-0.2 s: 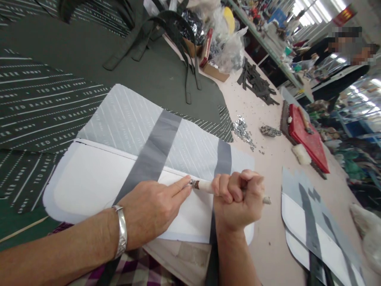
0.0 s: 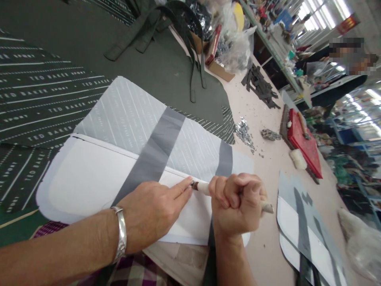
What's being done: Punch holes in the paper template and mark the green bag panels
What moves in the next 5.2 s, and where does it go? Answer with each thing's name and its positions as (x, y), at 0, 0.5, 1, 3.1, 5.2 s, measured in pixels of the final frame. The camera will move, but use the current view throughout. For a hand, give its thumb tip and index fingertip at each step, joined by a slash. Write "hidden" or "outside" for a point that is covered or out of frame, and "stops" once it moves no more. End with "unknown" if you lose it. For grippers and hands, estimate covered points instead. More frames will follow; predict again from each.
white-handled hand tool: (226, 195) (204, 165) (176, 156) outside hidden
green bag panel with white backing: (156, 164) (164, 161) (166, 159) (323, 240) (323, 240)
green bag panel with white backing: (107, 70) (107, 70) (107, 70) (107, 70) (123, 99)
left hand: (177, 201)/(191, 191) (170, 198)/(181, 195) (171, 199)/(179, 194) outside/(241, 228) (158, 65)/(158, 56)
right hand: (253, 181)/(238, 185) (183, 141)/(175, 157) (154, 140)/(155, 159) outside unknown

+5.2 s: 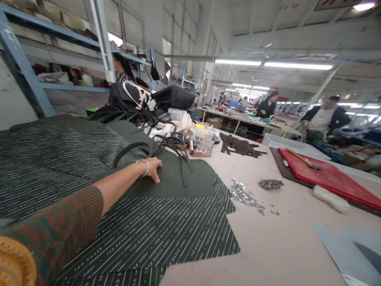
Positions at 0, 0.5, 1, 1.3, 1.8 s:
green bag panel with white backing: (140, 203) (138, 206) outside outside hidden
left hand: (161, 174)/(160, 168) (162, 177)/(157, 175) (205, 261)/(201, 240) outside outside

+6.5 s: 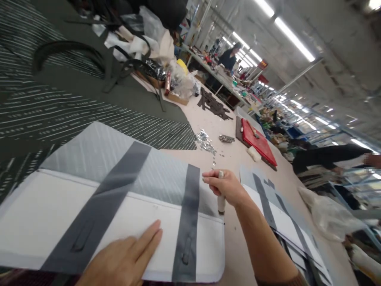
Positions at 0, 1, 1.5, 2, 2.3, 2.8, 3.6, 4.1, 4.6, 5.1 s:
white-handled hand tool: (221, 195) (172, 201) (185, 200) (187, 208) (182, 207) (178, 206) (172, 210) (149, 204) (126, 185) (138, 195)
small metal washer: (205, 174) (154, 207) (155, 208) (155, 208) (155, 208) (155, 208) hidden hidden hidden hidden
right hand: (204, 180)/(202, 179) (160, 208)/(156, 211) (167, 193)/(165, 199) (219, 182)/(213, 189) (208, 185)/(205, 190) (207, 185)/(202, 191) (205, 192)/(192, 198) (139, 186)/(128, 197) (102, 173)/(102, 189) (124, 175)/(119, 190)

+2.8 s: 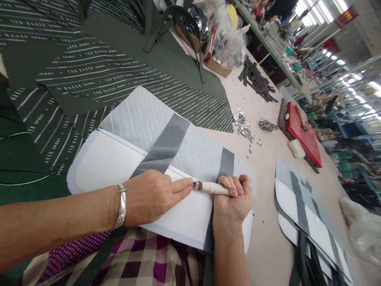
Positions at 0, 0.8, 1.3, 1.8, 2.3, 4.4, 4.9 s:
white-handled hand tool: (214, 188) (222, 195) (216, 189) (183, 161) (199, 175) hidden hidden
green bag panel with white backing: (164, 165) (164, 165) (166, 166) (166, 168) (166, 167) (307, 211) (327, 228)
left hand: (172, 195)/(191, 189) (175, 195)/(191, 189) (173, 195)/(185, 191) (174, 196)/(180, 192) (175, 194)/(179, 191) unknown
right hand: (252, 175)/(246, 181) (268, 187)/(253, 191) (202, 166)/(187, 174) (161, 143)/(158, 159) (184, 150)/(176, 164) outside unknown

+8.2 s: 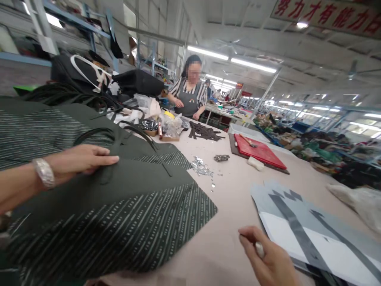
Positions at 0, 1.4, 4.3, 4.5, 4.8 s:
white-handled hand tool: (260, 250) (192, 250) (240, 210) (239, 216) (205, 236)
green bag panel with white backing: hidden (147, 272) hidden hidden (147, 231)
small metal washer: hidden hidden (223, 187) (218, 195) (183, 223)
right hand: (241, 239)/(239, 238) (182, 252)/(180, 255) (220, 186)/(223, 190) (220, 194)/(219, 200) (186, 223)/(185, 229)

